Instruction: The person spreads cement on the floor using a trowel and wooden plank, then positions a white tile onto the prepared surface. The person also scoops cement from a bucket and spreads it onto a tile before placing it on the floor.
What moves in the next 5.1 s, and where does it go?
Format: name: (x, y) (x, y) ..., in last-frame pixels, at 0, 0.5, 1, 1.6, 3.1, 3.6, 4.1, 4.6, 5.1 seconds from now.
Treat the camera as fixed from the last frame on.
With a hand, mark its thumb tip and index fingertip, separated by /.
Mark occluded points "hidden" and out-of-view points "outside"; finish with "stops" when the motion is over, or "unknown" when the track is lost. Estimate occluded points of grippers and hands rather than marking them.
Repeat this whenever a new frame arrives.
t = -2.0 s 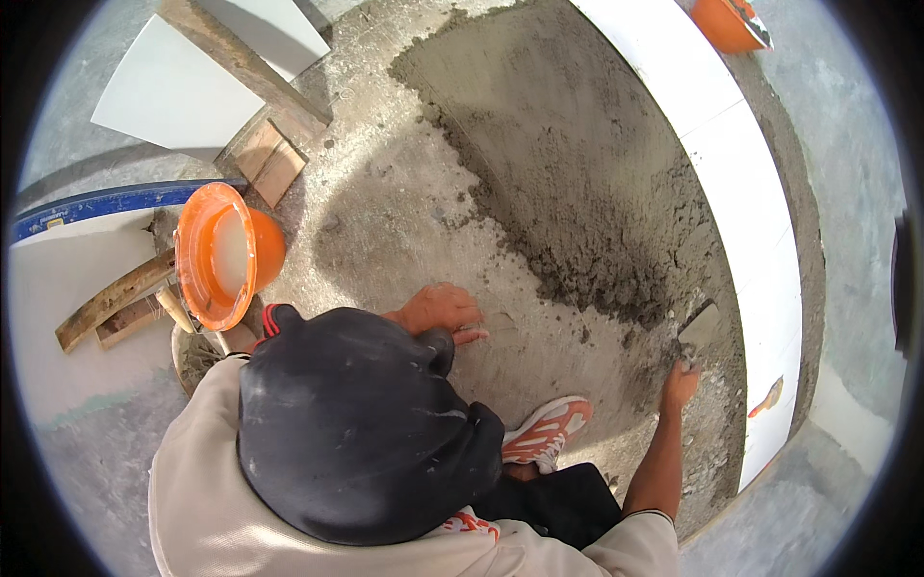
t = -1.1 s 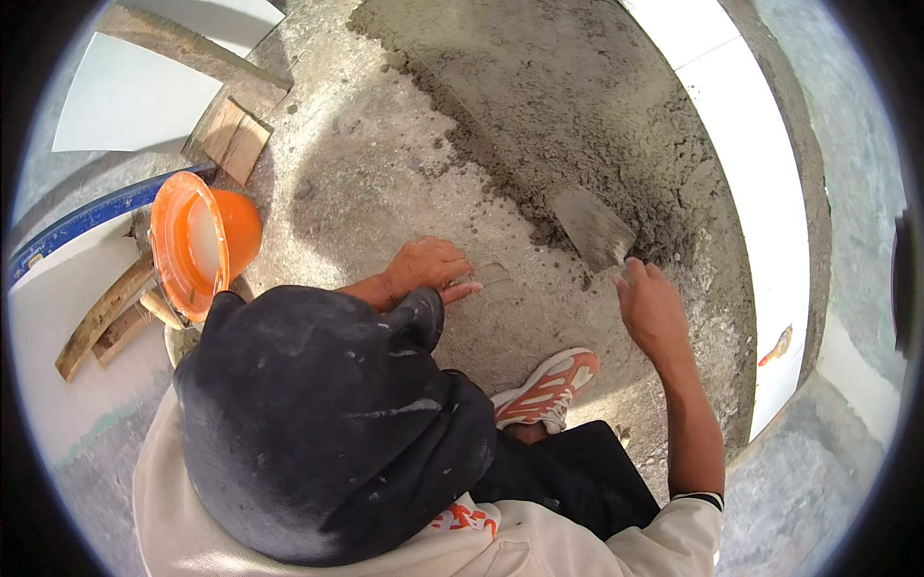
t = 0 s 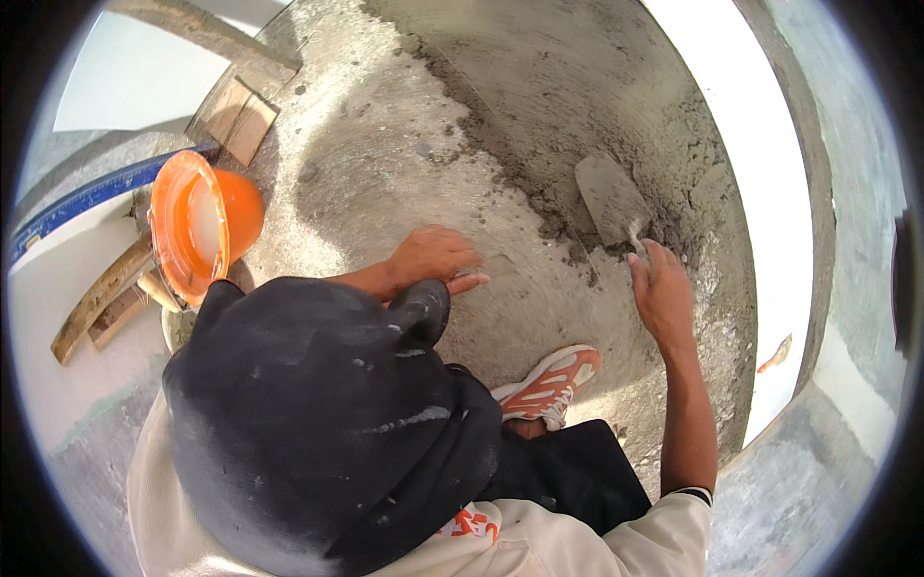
steel trowel with wooden handle: (615, 205) (597, 176) (633, 214) (700, 354) (686, 289) stops
left hand: (484, 283)/(473, 265) (483, 282)/(475, 267) (464, 268)/(463, 256) (448, 250)/(444, 241) outside outside outside outside outside
right hand: (638, 260)/(648, 244) (618, 229)/(632, 211) (633, 259)/(647, 255) (674, 355)/(681, 347) (633, 386)/(631, 386) (638, 382)/(632, 383) (634, 385)/(628, 389) (634, 384)/(629, 388) (630, 392)/(627, 395)

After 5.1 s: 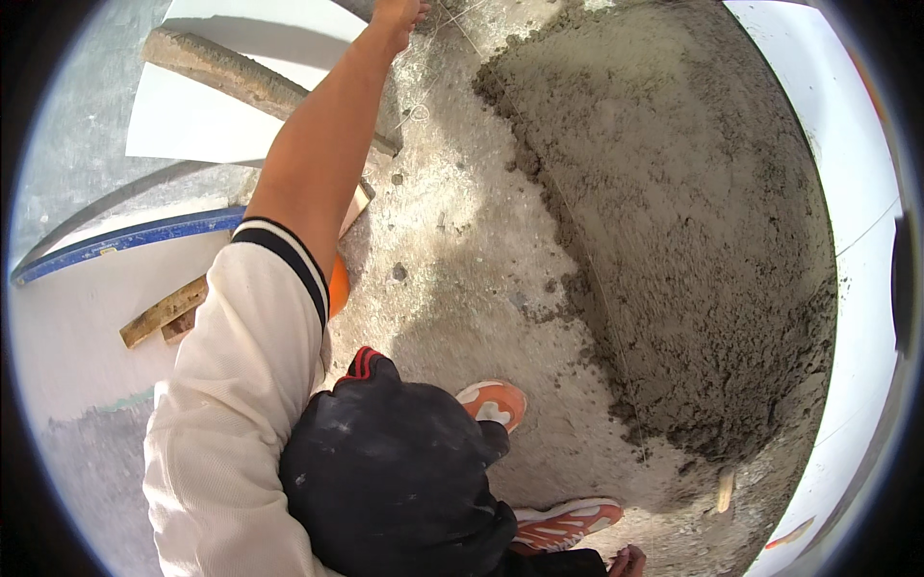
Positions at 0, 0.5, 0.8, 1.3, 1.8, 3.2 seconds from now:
left hand: outside outside outside/(441, 1) outside/(442, 1) outside/(451, 3) outside/(418, 6)

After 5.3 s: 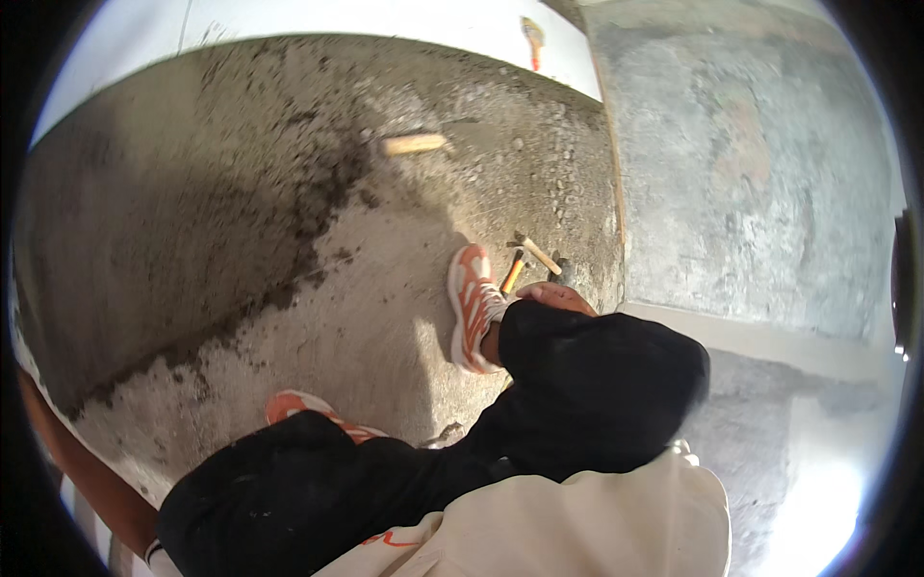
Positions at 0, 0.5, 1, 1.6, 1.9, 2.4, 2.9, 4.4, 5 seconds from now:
right hand: (542, 293)/(526, 298) (533, 260)/(524, 261) (576, 252)/(584, 262) (574, 249)/(584, 262) (568, 251)/(578, 263) (568, 252)/(575, 265) (567, 258)/(573, 272) (648, 273)/(648, 284) (629, 307)/(619, 307)

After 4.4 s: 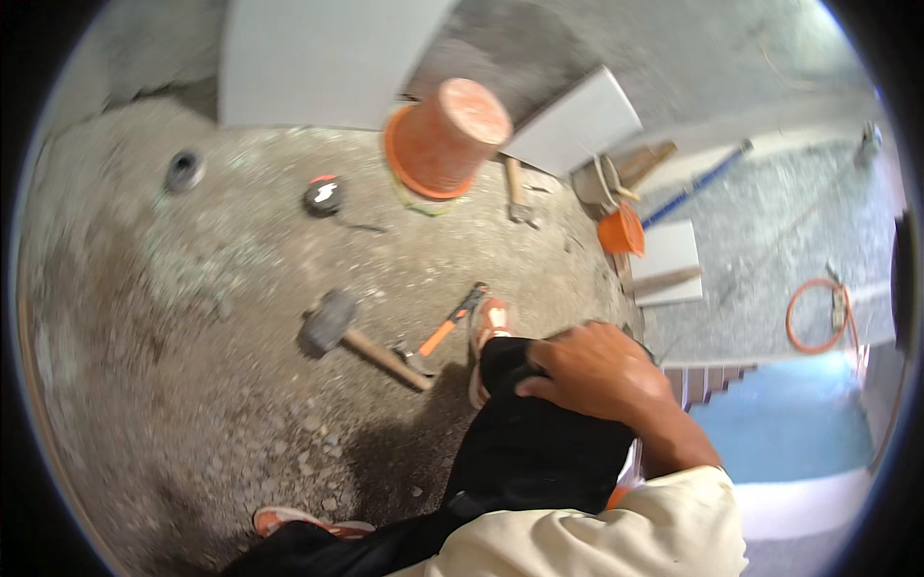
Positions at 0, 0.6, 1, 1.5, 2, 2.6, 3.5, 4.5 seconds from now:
cement-stained wooden plank: (664, 280) (664, 280) (664, 280) (664, 280) (664, 280) (660, 286) (712, 202) (625, 161)
left hand: outside/(217, 576) outside (620, 346)/(545, 351) (728, 274)/(690, 253) (711, 263)/(674, 234) (714, 289)/(689, 260) (711, 294)/(684, 278) (706, 294)/(681, 279)
right hand: (538, 385)/(562, 368) (603, 352)/(600, 353) (662, 354)/(639, 352) (665, 346)/(649, 359) (669, 290)/(668, 302) (669, 282)/(670, 297) (713, 206)/(711, 205) (640, 218)/(638, 216)

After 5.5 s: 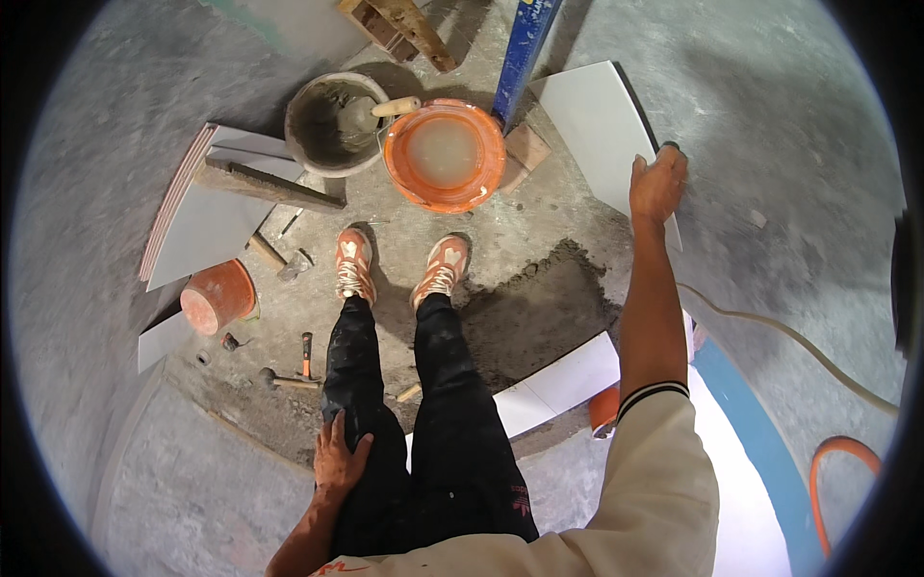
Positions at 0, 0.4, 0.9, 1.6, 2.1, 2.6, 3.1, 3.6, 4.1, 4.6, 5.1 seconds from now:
white tile with terracotta back: (606, 141) (625, 163) (579, 371) (359, 343) (364, 401) (355, 439) (364, 443) (341, 433) (227, 447) (225, 412) (225, 346)
upturned orange bucket: (217, 297) (217, 297) (217, 297) (217, 297) (217, 297) (217, 297) (218, 287) (257, 297) (261, 278) stops
left hand: (369, 441)/(338, 412) (343, 425)/(313, 389) (380, 300)/(393, 287) (252, 296)/(264, 285) (253, 357)/(275, 339) (275, 379)/(294, 360) (197, 304)/(194, 298) (238, 338)/(242, 334) (205, 422)/(225, 412) (222, 432)/(225, 413) (224, 356)/(233, 345)
right hand: (640, 162)/(663, 154) (652, 191)/(663, 188) (619, 463)/(638, 434) (484, 391)/(433, 362) (471, 455)/(429, 420) (405, 490)/(415, 465) (392, 492)/(409, 480) (372, 485)/(381, 476) (285, 479)/(270, 467) (265, 368)/(282, 360) (257, 300)/(270, 306)

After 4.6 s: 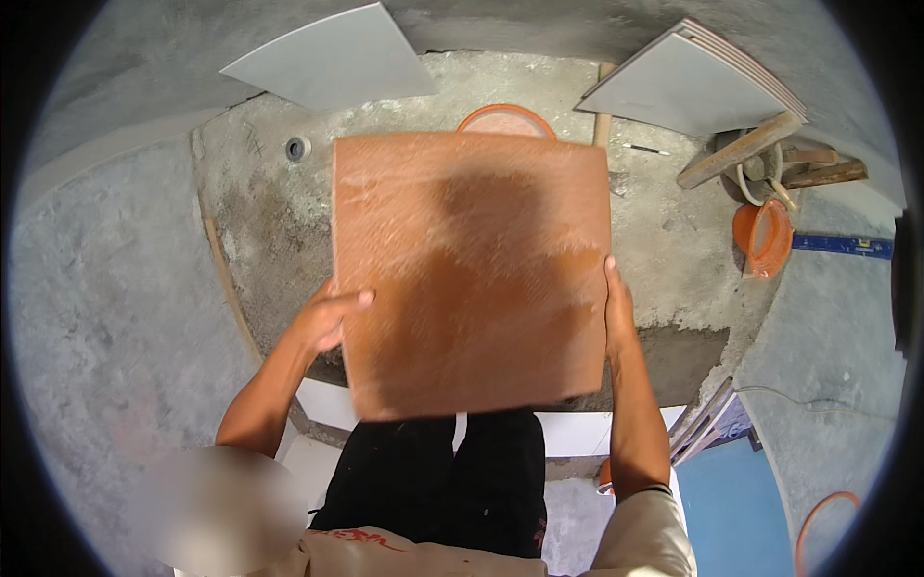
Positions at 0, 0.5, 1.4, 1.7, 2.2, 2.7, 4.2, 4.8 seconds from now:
white tile with terracotta back: (472, 271) (478, 168) (546, 139) stops
white bucket of cement: (751, 169) (751, 169) (751, 169) (751, 169) (745, 173) (759, 189) (626, 183) (585, 253)
small trowel with pale wooden handle: (775, 186) (775, 186) (775, 186) (775, 186) hidden hidden (683, 193) (671, 313)
left hand: (369, 294)/(376, 261) (418, 178)/(418, 176) (381, 173)/(350, 163) (608, 227)/(604, 223) (742, 176)/(726, 168) (764, 168)/(757, 163) (528, 213)/(531, 191) (482, 295)/(481, 264)
right hand: (605, 261)/(595, 265) (586, 174)/(582, 191) (700, 224)/(695, 221) (749, 226)/(735, 223) (755, 274)/(745, 266) (741, 306)/(733, 305) (623, 303)/(645, 260) (605, 354)/(630, 315)

